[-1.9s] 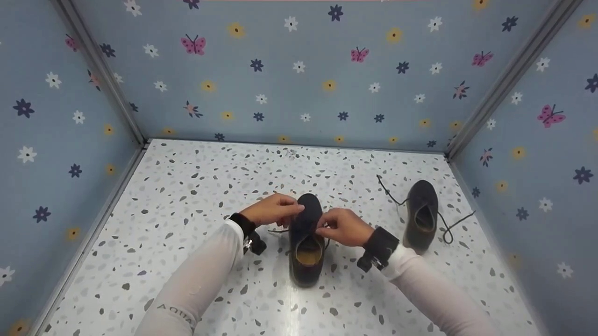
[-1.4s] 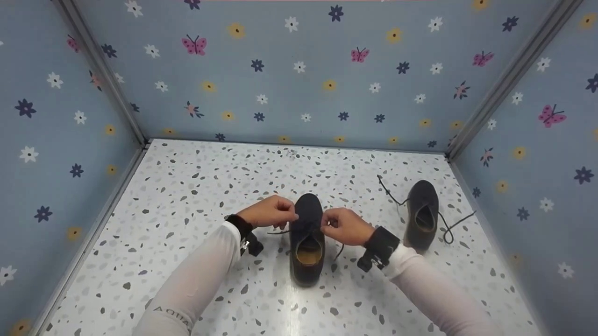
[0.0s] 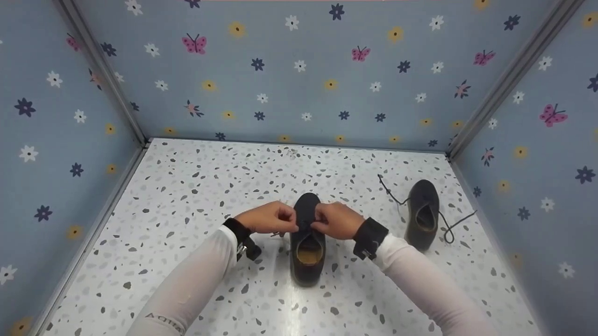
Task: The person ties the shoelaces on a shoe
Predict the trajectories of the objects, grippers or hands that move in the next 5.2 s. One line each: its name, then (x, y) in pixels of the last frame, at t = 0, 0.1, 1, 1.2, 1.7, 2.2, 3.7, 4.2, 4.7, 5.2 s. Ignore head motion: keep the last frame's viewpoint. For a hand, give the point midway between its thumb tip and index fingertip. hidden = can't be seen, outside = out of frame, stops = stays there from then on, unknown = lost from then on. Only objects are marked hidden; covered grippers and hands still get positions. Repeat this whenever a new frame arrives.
left hand: (286, 225) (287, 228) (291, 241) (294, 242) (291, 217) (301, 217) (298, 216) (297, 214) (288, 214) (283, 214)
right hand: (309, 220) (310, 220) (313, 220) (312, 220) (311, 220) (312, 220) (307, 237) (320, 227) (330, 217) (339, 218)

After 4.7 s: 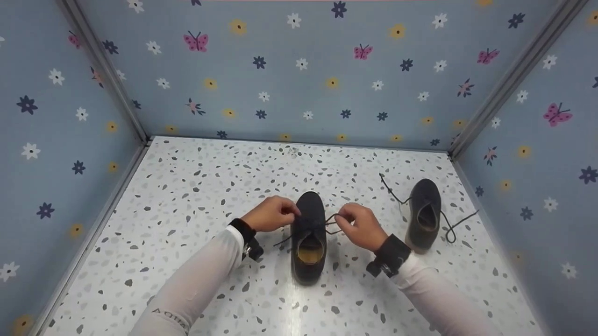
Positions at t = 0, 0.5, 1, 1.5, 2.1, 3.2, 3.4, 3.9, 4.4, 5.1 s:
left hand: (289, 213) (284, 213) (282, 214) (274, 217) (269, 220) (265, 225) (264, 226) (266, 225) (276, 220) (291, 238)
right hand: (331, 216) (340, 217) (339, 219) (342, 220) (348, 221) (354, 223) (354, 225) (350, 228) (340, 230) (348, 210)

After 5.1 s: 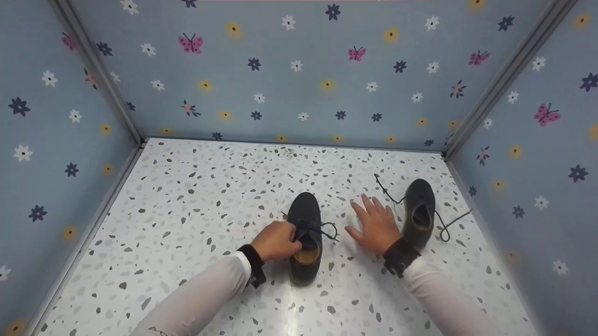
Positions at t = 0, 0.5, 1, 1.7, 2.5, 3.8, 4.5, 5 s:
dark navy lace-up shoe: (305, 237) (281, 221) (247, 203) (225, 196) (229, 197) (224, 193) stops
dark navy lace-up shoe: (420, 213) (420, 213) (420, 214) (420, 213) (391, 204) (321, 222) (307, 227) (309, 227)
left hand: (287, 239) (261, 222) (226, 204) (205, 196) (219, 186) (286, 195) (273, 200) (271, 193)
right hand: (343, 210) (386, 198) (417, 195) (423, 208) (402, 192) (332, 202) (321, 211) (324, 213)

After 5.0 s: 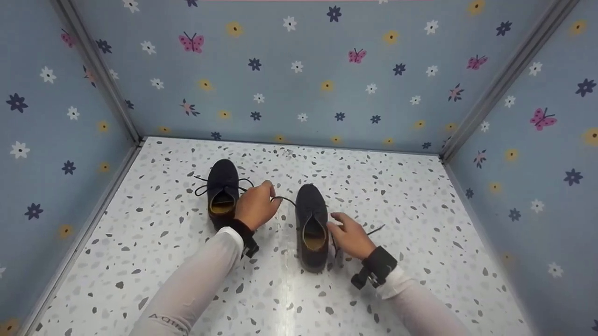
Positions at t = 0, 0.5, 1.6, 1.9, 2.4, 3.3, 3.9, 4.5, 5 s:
left hand: (270, 194) (278, 185) (287, 185) (290, 184) (296, 182) (321, 191) (319, 201) (311, 194) (309, 193)
right hand: (322, 214) (361, 227) (367, 207) (370, 190) (367, 161) (331, 125) (317, 143) (344, 170) (323, 202)

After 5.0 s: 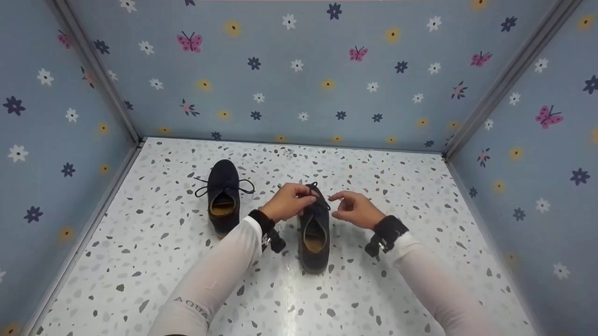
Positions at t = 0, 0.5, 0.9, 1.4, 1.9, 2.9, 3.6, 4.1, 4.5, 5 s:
right hand: (324, 203) (333, 198) (350, 188) (337, 204) (315, 216) (333, 197) (319, 208) (318, 210) (322, 201) (352, 163)

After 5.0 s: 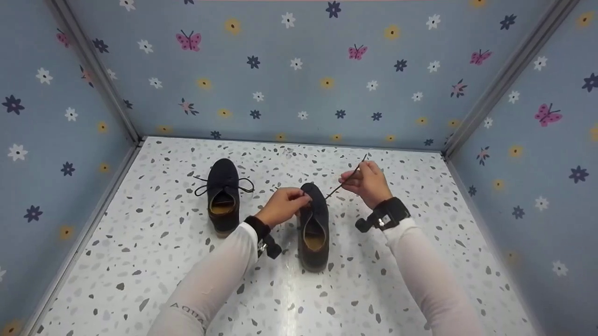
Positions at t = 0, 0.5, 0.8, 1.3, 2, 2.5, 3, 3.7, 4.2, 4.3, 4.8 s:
left hand: (303, 196) (292, 178) (282, 176) (278, 181) (273, 191) (276, 187) (277, 182) (280, 184) (285, 195) (285, 199) (286, 207)
right hand: (351, 161) (357, 160) (360, 164) (370, 169) (376, 179) (373, 183) (369, 184) (364, 183) (354, 168) (347, 165) (296, 156)

